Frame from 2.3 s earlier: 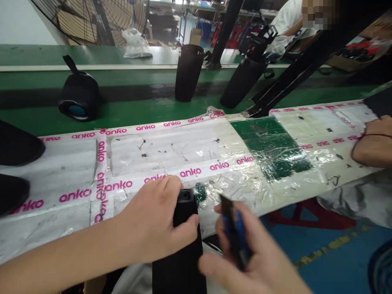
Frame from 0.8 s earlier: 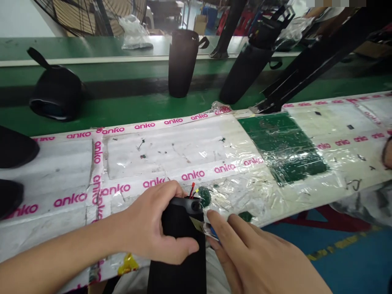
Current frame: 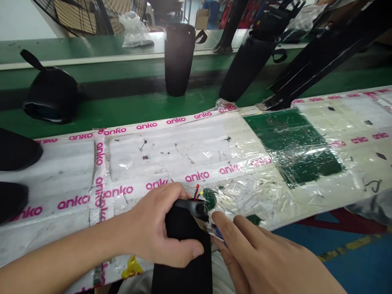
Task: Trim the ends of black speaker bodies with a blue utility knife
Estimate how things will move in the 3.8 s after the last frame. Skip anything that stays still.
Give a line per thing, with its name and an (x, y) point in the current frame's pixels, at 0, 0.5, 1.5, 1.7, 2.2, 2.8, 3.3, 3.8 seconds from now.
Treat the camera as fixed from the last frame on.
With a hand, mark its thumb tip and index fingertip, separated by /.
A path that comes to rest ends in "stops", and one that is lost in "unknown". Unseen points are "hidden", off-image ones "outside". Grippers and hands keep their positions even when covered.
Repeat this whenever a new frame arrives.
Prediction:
blue utility knife: hidden hidden hidden hidden (217, 226) (221, 230) (216, 224) (266, 224)
black speaker body: (184, 249) (184, 247) (183, 246) (183, 246) (184, 247) (180, 254) (181, 254) (181, 264)
left hand: (200, 247)/(186, 209) (201, 245)/(186, 209) (197, 246)/(184, 210) (196, 246)/(183, 211) (200, 249)/(188, 213) (195, 247)/(184, 214) (193, 246)/(186, 214) (200, 244)/(183, 217)

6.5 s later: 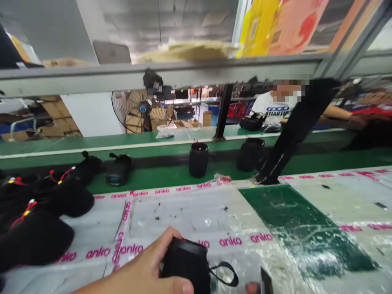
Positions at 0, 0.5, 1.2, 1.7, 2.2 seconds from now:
black speaker body: (186, 268) outside outside outside outside
left hand: (192, 288)/(184, 254) outside/(172, 276) outside/(187, 274) outside/(174, 281) outside/(175, 278)

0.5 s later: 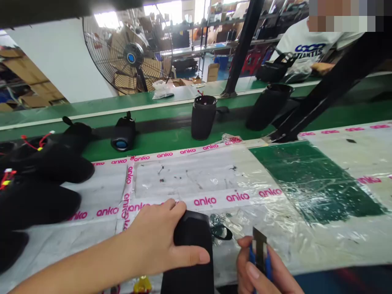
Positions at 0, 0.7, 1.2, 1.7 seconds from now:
blue utility knife: hidden (228, 253) (213, 250) (214, 250)
black speaker body: (190, 255) (192, 251) (186, 250) (187, 247)
left hand: (209, 258)/(180, 227) (209, 274)/(195, 228) (199, 259)/(182, 234) (196, 254)/(183, 232)

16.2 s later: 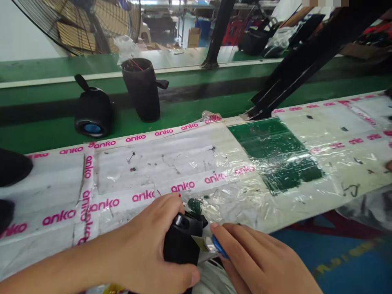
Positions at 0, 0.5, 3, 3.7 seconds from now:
blue utility knife: hidden (206, 238) (239, 260) (203, 238)
black speaker body: (183, 249) (179, 241) (169, 263) (175, 253)
left hand: (189, 272)/(178, 230) (179, 263)/(173, 222) (194, 257)/(177, 224) (190, 257)/(175, 226)

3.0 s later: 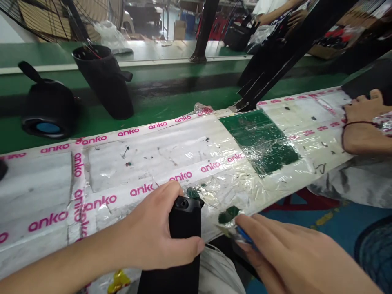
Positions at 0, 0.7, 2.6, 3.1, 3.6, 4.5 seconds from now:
blue utility knife: (240, 234) (206, 222) hidden hidden hidden (203, 220)
black speaker body: (175, 249) (179, 238) (180, 243) (191, 233) (196, 232) (167, 244)
left hand: (199, 239)/(179, 212) (195, 240)/(179, 213) (184, 261)/(183, 207) (209, 257)/(180, 215) (180, 224)/(184, 222) (184, 242)/(168, 210)
right hand: (255, 235)/(236, 227) (230, 225)/(206, 216) unknown

